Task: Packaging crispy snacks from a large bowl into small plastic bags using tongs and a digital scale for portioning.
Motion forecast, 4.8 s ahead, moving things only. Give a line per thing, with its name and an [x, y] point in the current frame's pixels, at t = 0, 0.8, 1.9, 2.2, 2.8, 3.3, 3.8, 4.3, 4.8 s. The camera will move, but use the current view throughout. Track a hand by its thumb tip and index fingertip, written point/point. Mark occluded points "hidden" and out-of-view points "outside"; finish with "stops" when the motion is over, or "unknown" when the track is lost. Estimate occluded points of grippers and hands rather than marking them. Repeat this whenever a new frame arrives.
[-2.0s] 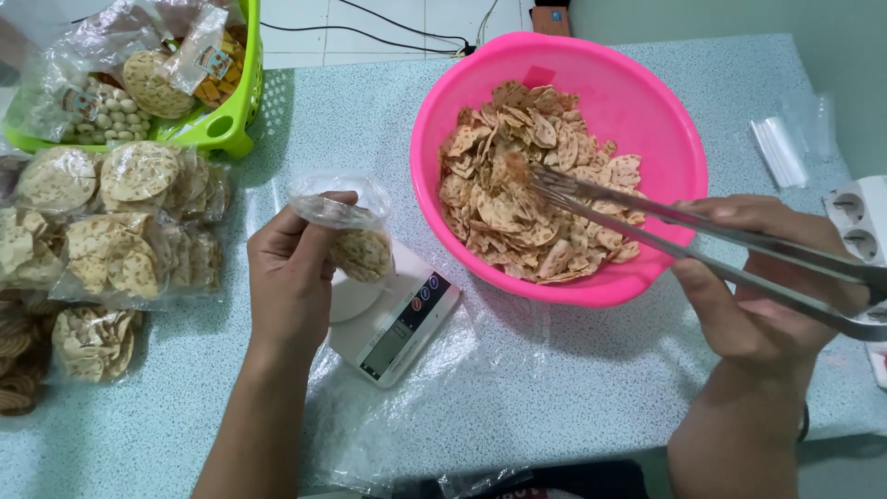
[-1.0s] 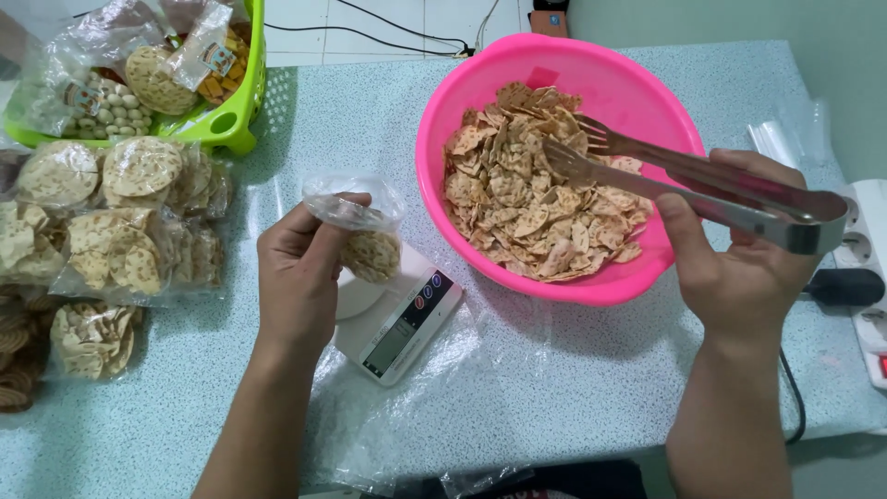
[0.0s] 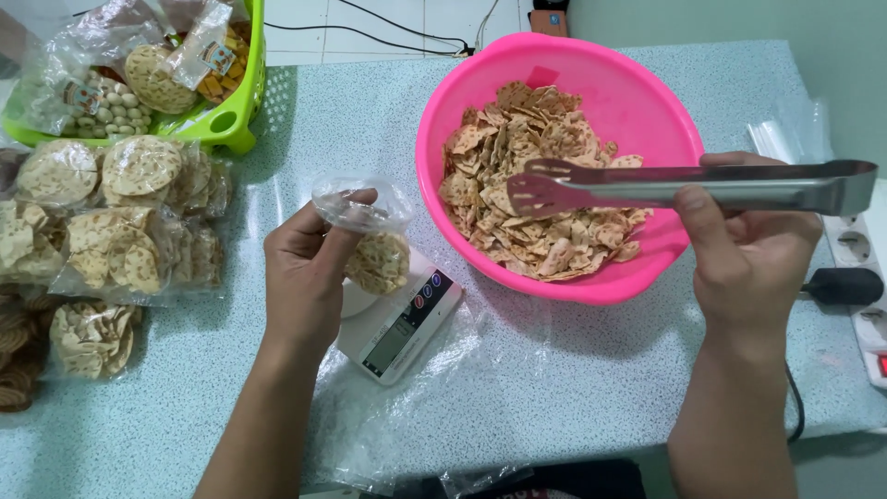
metal tongs: [693, 189] [713, 173] [666, 219] [699, 195] [657, 279] [641, 277] [709, 192] [692, 216] [706, 195]
small clear plastic bag of chips: [370, 243] [372, 244] [372, 243] [386, 251] [439, 313] [432, 307] [380, 254] [361, 218] [356, 240]
left hand: [359, 215]/[372, 198] [357, 214]/[371, 198] [359, 215]/[371, 199] [380, 234]/[386, 210] [474, 338]/[484, 281] [471, 328]/[470, 278] [372, 227]/[378, 227] [357, 216]/[347, 203] [348, 209]/[350, 190]
right hand: [688, 185]/[704, 165] [723, 171]/[740, 151] [659, 220]/[681, 190] [753, 206]/[762, 176] [665, 308]/[671, 247] [641, 299]/[658, 242] [787, 207]/[825, 174] [675, 230]/[711, 186] [733, 201]/[761, 172]

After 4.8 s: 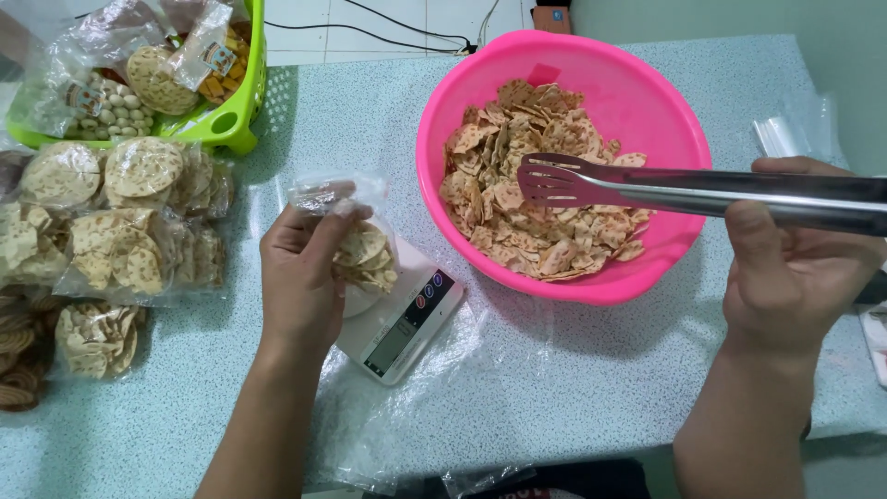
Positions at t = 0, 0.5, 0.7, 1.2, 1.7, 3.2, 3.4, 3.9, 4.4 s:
metal tongs: [710, 193] [706, 192] [711, 189] [674, 235] [631, 266] [705, 192] [704, 212] [652, 251] [689, 203]
small clear plastic bag of chips: [355, 240] [360, 242] [361, 241] [426, 285] [426, 298] [398, 261] [413, 273] [430, 293] [391, 266]
left hand: [347, 209]/[349, 189] [356, 213]/[358, 195] [362, 213]/[361, 193] [435, 287]/[435, 242] [455, 305]/[457, 264] [405, 250]/[409, 219] [424, 272]/[429, 238] [442, 303]/[449, 248] [395, 246]/[398, 236]
right hand: [737, 199]/[766, 169] [710, 192]/[738, 170] [733, 189]/[766, 166] [758, 257]/[773, 207] [642, 286]/[646, 230] [768, 196]/[776, 174] [798, 222]/[786, 185] [704, 264]/[700, 207] [685, 207]/[708, 169]

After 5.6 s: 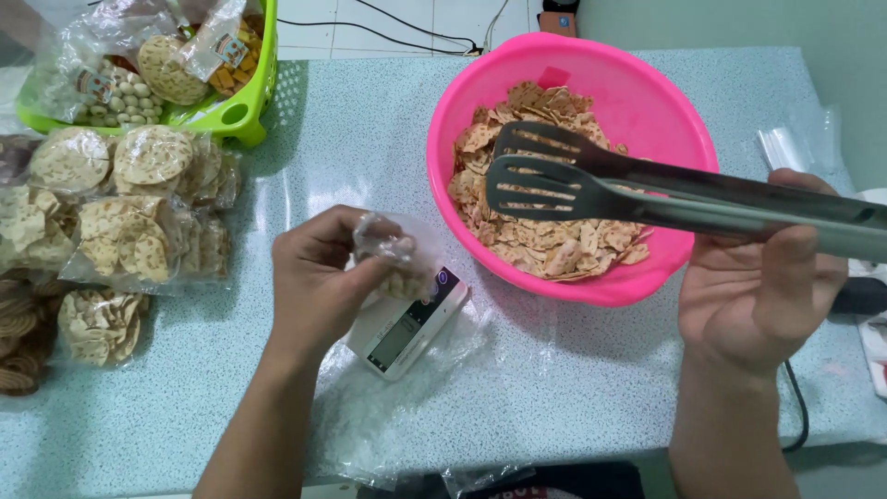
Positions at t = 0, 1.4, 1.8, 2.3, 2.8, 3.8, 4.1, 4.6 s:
metal tongs: [700, 202] [691, 174] [686, 197] [669, 219] [690, 208] [720, 158] [709, 160] [710, 158]
small clear plastic bag of chips: [395, 263] [340, 254] [338, 234] [307, 190] [408, 265] [361, 239] [326, 239] [325, 231]
left hand: [403, 248]/[396, 230] [312, 208]/[298, 195] [313, 199]/[306, 206] [223, 164]/[288, 168] [411, 268]/[424, 245] [345, 200]/[352, 208] [304, 207]/[301, 204] [243, 194]/[255, 197]
right hand: [797, 227]/[782, 179] [805, 215]/[805, 167] [723, 210]/[752, 180] [646, 216]/[676, 204] [799, 238]/[778, 192] [824, 220]/[839, 171] [816, 222]/[837, 174] [813, 219]/[836, 165]

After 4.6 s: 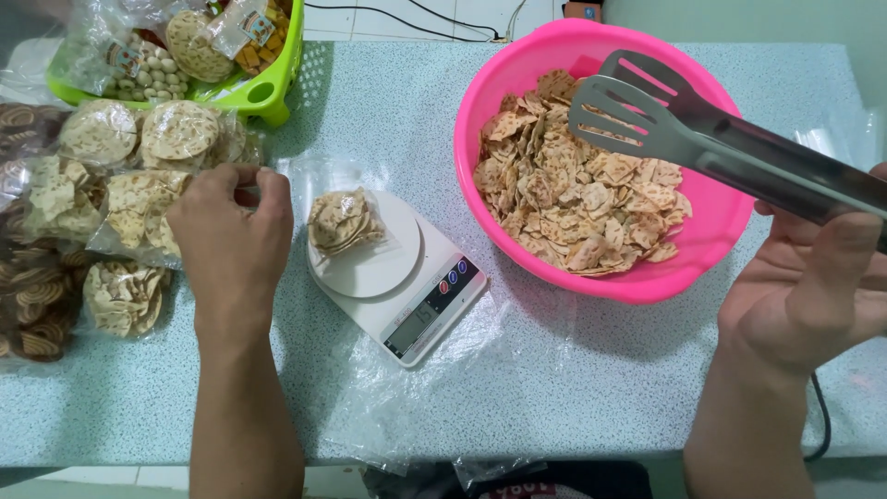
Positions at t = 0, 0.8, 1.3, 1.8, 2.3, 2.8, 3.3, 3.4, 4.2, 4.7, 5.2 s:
metal tongs: [748, 155] [678, 238] [708, 250] [694, 231] [725, 216] [674, 281] [737, 202] [736, 190] [715, 205] [714, 205] [741, 193]
small clear plastic bag of chips: [345, 216] [351, 216] [311, 179] [299, 180] [372, 219] [457, 280] [412, 251] [382, 235] [364, 213] [364, 213] [369, 192]
left hand: [267, 175]/[278, 178] [327, 194]/[321, 204] [270, 149]/[272, 145] [277, 158]/[293, 147] [363, 193]/[374, 186] [465, 281]/[489, 251] [404, 213]/[405, 209] [367, 192]/[370, 191] [303, 176]/[285, 148] [340, 182]/[309, 182] [349, 179]/[336, 174]
right hand: [858, 223]/[886, 167] [654, 260]/[706, 192] [654, 255]/[681, 216] [652, 237]/[676, 198] [767, 240]/[775, 199] [695, 310]/[678, 244] [832, 238]/[833, 201] [828, 230]/[804, 189] [759, 218]/[803, 185] [758, 219]/[793, 186] [773, 204]/[790, 176]

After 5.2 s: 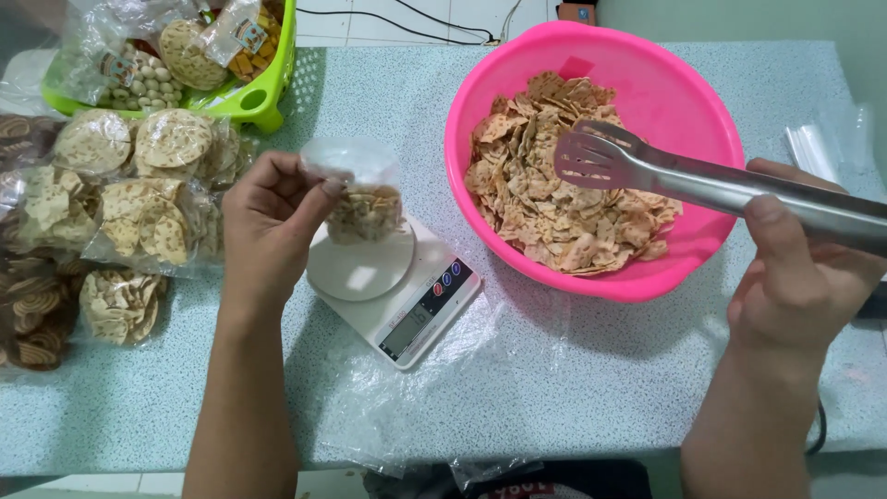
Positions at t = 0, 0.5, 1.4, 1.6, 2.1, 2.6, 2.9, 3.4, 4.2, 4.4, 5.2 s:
metal tongs: [728, 190] [746, 194] [663, 293] [656, 301] [662, 296] [711, 204] [702, 201] [702, 198] [712, 198] [710, 197] [714, 204]
small clear plastic bag of chips: [359, 197] [364, 210] [441, 283] [440, 287] [432, 268] [349, 250] [340, 236] [340, 236] [331, 227] [319, 223] [348, 214]
left hand: [339, 184]/[325, 179] [365, 211]/[359, 184] [442, 273]/[467, 255] [434, 284]/[459, 246] [426, 263]/[441, 236] [342, 193]/[337, 197] [306, 190]/[293, 189] [268, 176]/[276, 233] [294, 168]/[307, 190] [277, 165]/[293, 170] [364, 221]/[331, 168]
right hand: [759, 200]/[776, 171] [750, 177]/[748, 179] [674, 333]/[669, 264] [671, 339]/[663, 259] [678, 322]/[675, 261] [814, 245]/[800, 204] [800, 240]/[788, 195] [807, 236]/[794, 198] [815, 235]/[802, 201] [812, 236]/[794, 195] [746, 227]/[791, 197]

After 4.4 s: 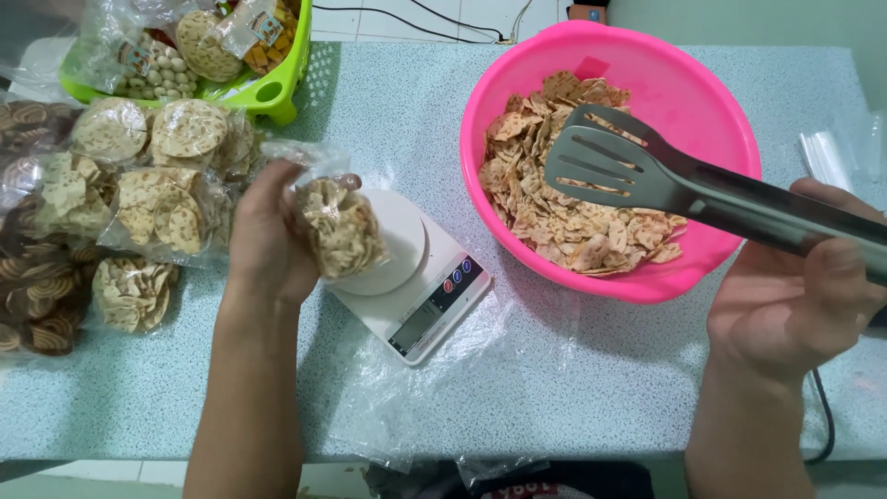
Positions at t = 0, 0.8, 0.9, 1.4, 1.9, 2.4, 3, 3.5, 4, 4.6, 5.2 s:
metal tongs: [728, 201] [731, 208] [741, 200] [773, 188] [780, 180] [693, 269] [684, 260] [754, 170] [753, 164] [738, 193] [751, 216]
small clear plastic bag of chips: [333, 218] [363, 209] [365, 201] [360, 205] [362, 218] [442, 272] [445, 288] [376, 229] [376, 226] [376, 226] [382, 221]
left hand: [294, 158]/[309, 164] [379, 217]/[348, 163] [378, 207]/[359, 159] [372, 186]/[377, 180] [367, 191]/[370, 173] [441, 299]/[464, 250] [443, 291]/[463, 260] [330, 194]/[320, 169] [299, 181]/[291, 160] [332, 180]/[312, 141] [358, 187]/[337, 168]
right hand: [832, 243]/[813, 201] [764, 232]/[810, 203] [763, 219]/[824, 198] [764, 178]/[789, 173] [816, 185]/[834, 175] [767, 300]/[744, 243] [754, 295]/[734, 228] [861, 219]/[817, 169] [858, 216]/[820, 163] [803, 212]/[864, 179] [879, 178]/outside

